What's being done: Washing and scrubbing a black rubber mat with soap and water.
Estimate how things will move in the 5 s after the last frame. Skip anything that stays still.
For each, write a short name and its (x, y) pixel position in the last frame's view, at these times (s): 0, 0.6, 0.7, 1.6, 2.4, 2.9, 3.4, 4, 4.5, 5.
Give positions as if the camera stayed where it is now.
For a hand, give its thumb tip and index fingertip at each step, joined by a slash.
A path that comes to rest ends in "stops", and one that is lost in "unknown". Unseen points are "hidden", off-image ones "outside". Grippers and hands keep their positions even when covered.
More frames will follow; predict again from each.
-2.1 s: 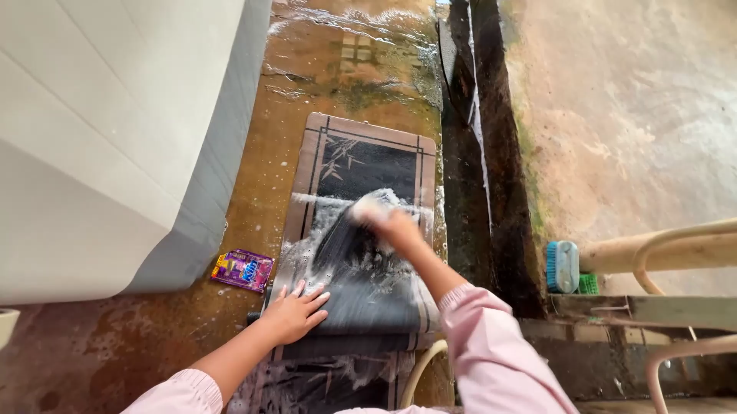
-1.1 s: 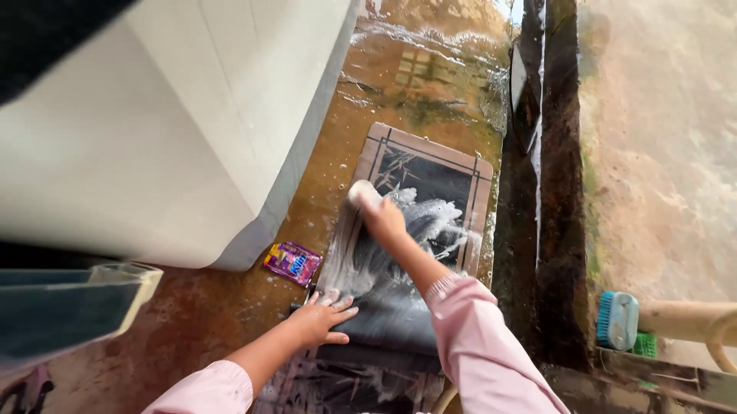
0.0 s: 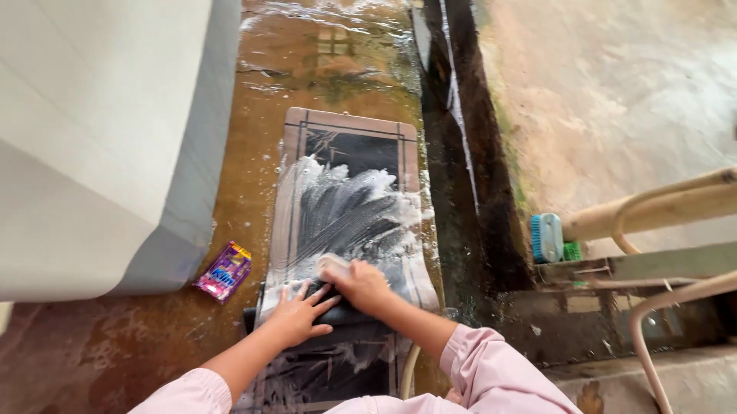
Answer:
white scrub brush: (336, 270) (411, 242) (420, 224) (403, 210) (382, 262) (346, 251) (323, 236) (327, 158) (317, 153) (307, 162)
left hand: (328, 332)/(334, 297) (334, 316)/(357, 295) (340, 319)/(359, 298) (375, 331)/(381, 298) (379, 312)/(382, 295) (312, 299)/(316, 282) (304, 303)/(307, 288) (307, 305)/(311, 289) stops
right hand: (340, 283)/(327, 272) (411, 253)/(402, 241) (415, 236)/(410, 219) (407, 218)/(400, 205) (384, 264)/(379, 251) (343, 253)/(363, 256) (325, 242)/(341, 235) (321, 184)/(316, 180) (307, 175)/(305, 168) (310, 173)/(298, 160)

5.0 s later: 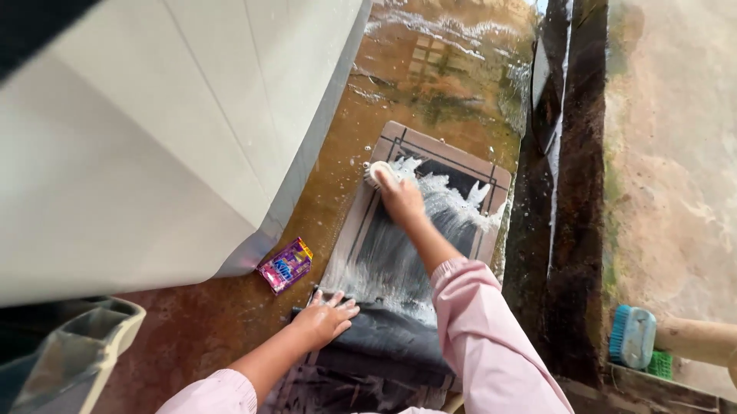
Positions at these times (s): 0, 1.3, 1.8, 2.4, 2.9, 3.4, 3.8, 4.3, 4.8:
white scrub brush: (385, 178) (371, 246) (363, 232) (401, 177) (454, 204) (475, 231) (486, 259) (503, 283) (474, 305)
left hand: (348, 326)/(356, 309) (342, 324)/(349, 309) (341, 325)/(350, 310) (345, 320)/(354, 305) (342, 323)/(349, 302) (338, 327)/(347, 290) (338, 327)/(347, 289) (351, 310)/(344, 286) (335, 227)/(321, 226)
right hand: (384, 190)/(376, 174) (369, 255)/(383, 260) (361, 239)/(377, 239) (391, 197)/(384, 186) (440, 212)/(441, 212) (461, 239)/(460, 232) (450, 264)/(449, 250) (497, 284)/(508, 266) (479, 291)/(470, 298)

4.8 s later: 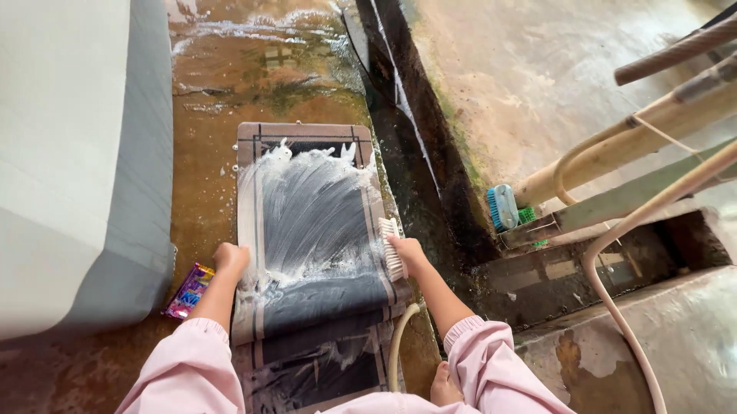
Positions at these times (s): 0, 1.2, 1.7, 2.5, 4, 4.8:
white scrub brush: (391, 247) (280, 248) (276, 233) (270, 244) (369, 224) (268, 264)
left hand: (248, 246)/(234, 252) (285, 300)/(279, 270) (292, 300)/(288, 271) (292, 305)/(288, 259) (283, 306)/(273, 262) (279, 309)/(266, 301)
right hand: (390, 234)/(387, 244) (292, 261)/(276, 258) (275, 234)/(290, 229) (272, 244)/(278, 224) (370, 231)/(357, 220) (278, 274)/(255, 268)

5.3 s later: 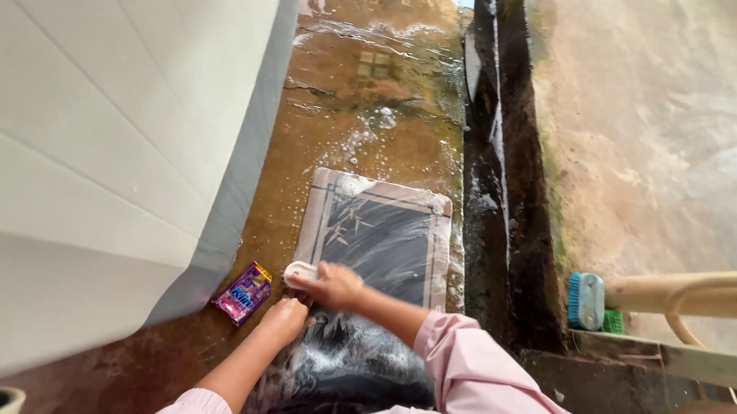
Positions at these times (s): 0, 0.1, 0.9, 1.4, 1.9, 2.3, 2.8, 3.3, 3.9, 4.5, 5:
black rubber mat with tan border: (368, 293) (368, 293) (368, 293) (368, 293) (368, 293) (368, 293) (368, 293) (368, 293) (347, 310) (342, 306) (342, 306)
white scrub brush: (303, 276) (341, 221) (312, 257) (318, 259) (417, 198) (361, 216) (396, 225) (414, 246) (398, 279) (366, 248) (335, 241)
left hand: (309, 326)/(299, 318) (310, 323)/(307, 295) (315, 323)/(312, 296) (318, 321)/(305, 310) (310, 303)/(307, 260) (309, 302)/(309, 254) (311, 299)/(308, 252) (301, 253)/(290, 224) (276, 267)/(262, 262) (322, 303)/(324, 259) (321, 305)/(324, 260)
right hand: (316, 282)/(298, 276) (341, 231)/(329, 224) (319, 261)/(303, 255) (325, 268)/(304, 266) (411, 203)/(412, 189) (360, 229)/(353, 210) (389, 229)/(382, 215) (407, 243)/(410, 237) (392, 264)/(401, 242) (361, 266)/(358, 250) (332, 259)/(327, 237)

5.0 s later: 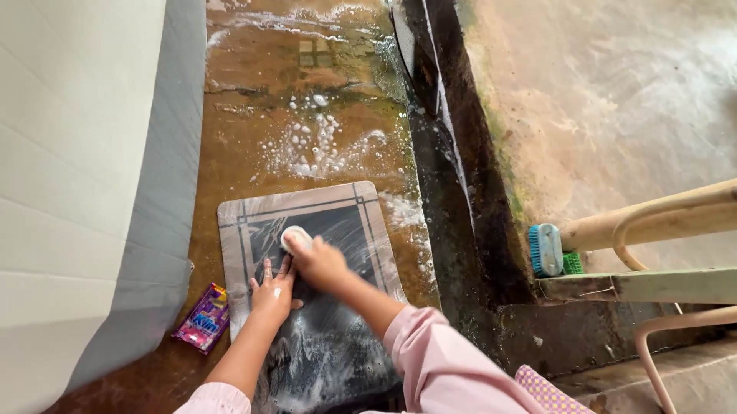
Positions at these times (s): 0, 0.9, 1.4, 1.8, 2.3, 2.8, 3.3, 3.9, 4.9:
white scrub brush: (298, 241) (291, 237) (313, 274) (337, 307) (392, 251) (366, 226) (269, 252) (240, 266) (289, 220)
left hand: (297, 308)/(293, 262) (299, 311)/(295, 264) (298, 307)/(293, 262) (297, 307)/(291, 259) (323, 317)/(341, 302) (314, 321)/(334, 304) (282, 331)/(296, 311) (261, 298)/(266, 278) (260, 303)/(270, 284)
right hand: (299, 260)/(289, 239) (299, 242)/(297, 230) (318, 294)/(305, 269) (350, 300)/(336, 291) (397, 259)/(386, 250) (359, 232)/(353, 220) (283, 261)/(261, 256) (259, 280)/(229, 274) (295, 229)/(284, 209)

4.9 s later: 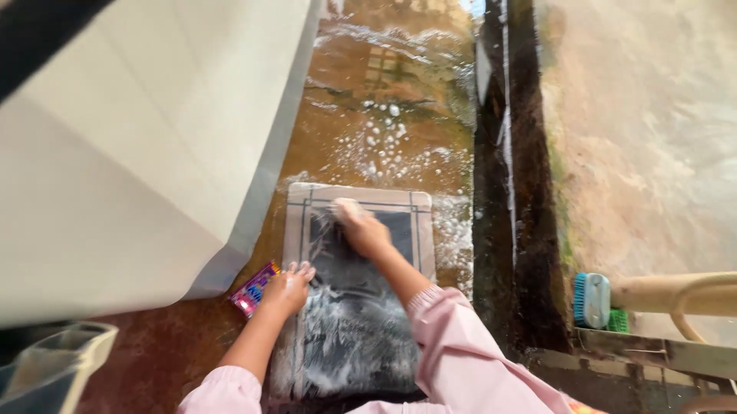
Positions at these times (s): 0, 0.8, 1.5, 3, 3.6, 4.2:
black rubber mat with tan border: (355, 297) (354, 310) (360, 320) (361, 315) (363, 299) (355, 318)
white scrub brush: (348, 214) (453, 268) (451, 284) (457, 288) stops
left hand: (301, 285)/(313, 270) (290, 266)/(271, 238) outside/(386, 356) (330, 268)/(310, 227) (292, 186)/(291, 180) (299, 266)/(291, 271)
right hand: (348, 224)/(342, 203) (439, 256)/(455, 238) (437, 275)/(466, 260) (389, 247)/(408, 225) (460, 189)/(462, 187) (432, 272)/(444, 254)

